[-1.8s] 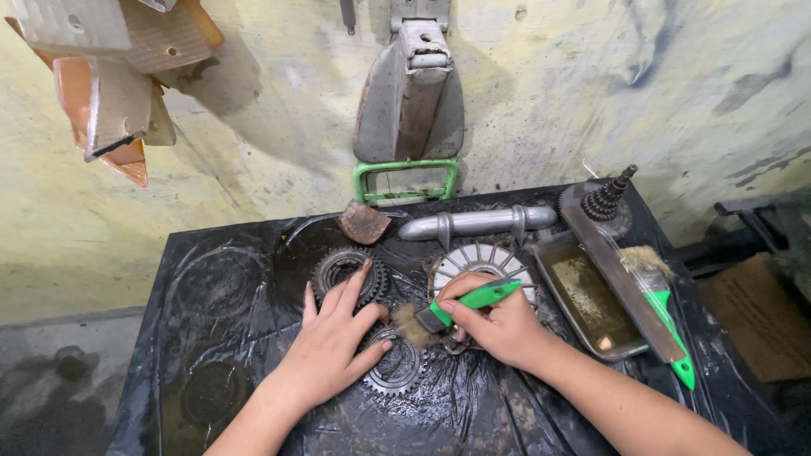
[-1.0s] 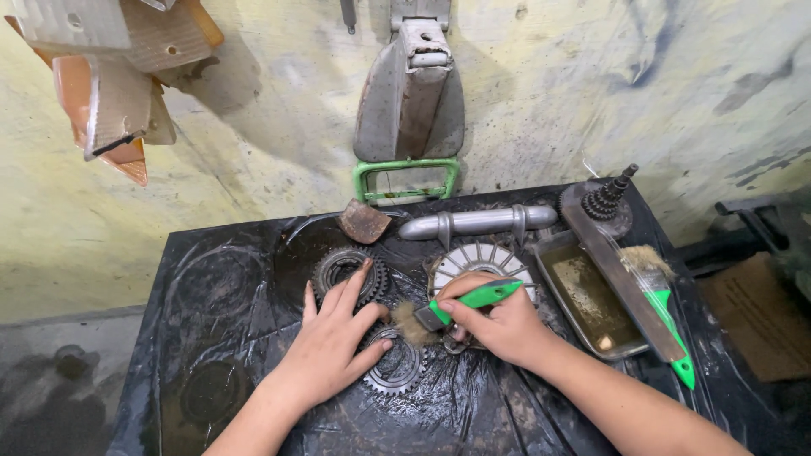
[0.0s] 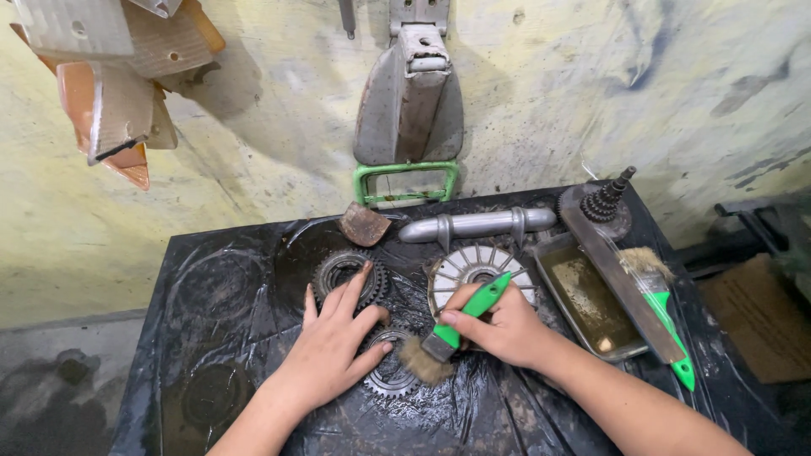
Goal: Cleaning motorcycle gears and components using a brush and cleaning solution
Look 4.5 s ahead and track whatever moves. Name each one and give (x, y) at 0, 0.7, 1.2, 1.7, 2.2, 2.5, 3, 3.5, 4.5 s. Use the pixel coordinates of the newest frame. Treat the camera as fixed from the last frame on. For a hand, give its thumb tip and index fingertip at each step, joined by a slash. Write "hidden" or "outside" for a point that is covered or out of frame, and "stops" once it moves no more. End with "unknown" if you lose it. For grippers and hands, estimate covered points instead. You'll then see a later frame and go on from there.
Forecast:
green-handled paintbrush: (457, 324) (453, 309) (454, 308) (454, 310) (453, 307) (455, 319) stops
right hand: (444, 317)/(443, 323) (441, 306)/(437, 307) (444, 306)/(440, 307) (443, 306)/(441, 309) (442, 305)/(439, 307) (444, 312)/(441, 317) stops

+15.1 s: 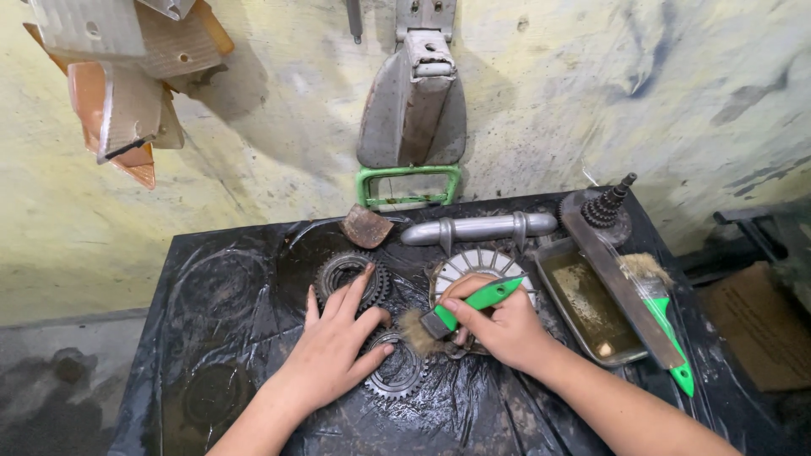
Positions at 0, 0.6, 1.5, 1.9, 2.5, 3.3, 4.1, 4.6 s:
green-handled paintbrush: (459, 310) (458, 316) (458, 310) (457, 312) (457, 322) (465, 310) (454, 338) (454, 336)
left hand: (390, 349)/(382, 328) (391, 350)/(383, 327) (391, 349)/(383, 328) (391, 349)/(394, 324) (389, 344)/(400, 324) (381, 345)/(382, 310) (387, 345)/(381, 320) (385, 341)/(381, 318)
right hand: (447, 303)/(444, 309) (445, 310)/(441, 315) (448, 307)/(443, 309) (445, 310)/(440, 310) (444, 315)/(440, 316) (457, 301)/(450, 305) (436, 341)/(437, 340) (437, 337)/(437, 338)

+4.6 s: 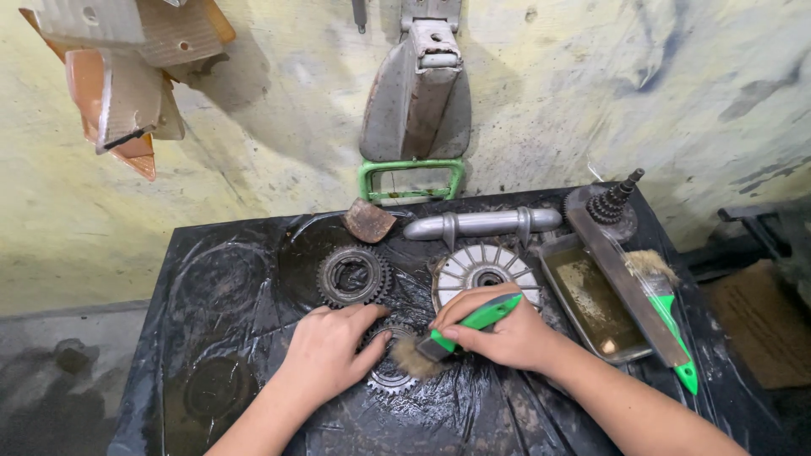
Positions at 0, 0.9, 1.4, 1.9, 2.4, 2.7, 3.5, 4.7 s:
green-handled paintbrush: (457, 332) (459, 334) (458, 321) (464, 309) (464, 311) (463, 329) (461, 311) (461, 314)
right hand: (440, 333)/(440, 334) (442, 334)/(440, 337) (443, 318)/(440, 320) (453, 299)/(450, 305) (453, 303)/(449, 308) (447, 323)/(445, 326) (451, 303)/(449, 308) (450, 308)/(446, 308)

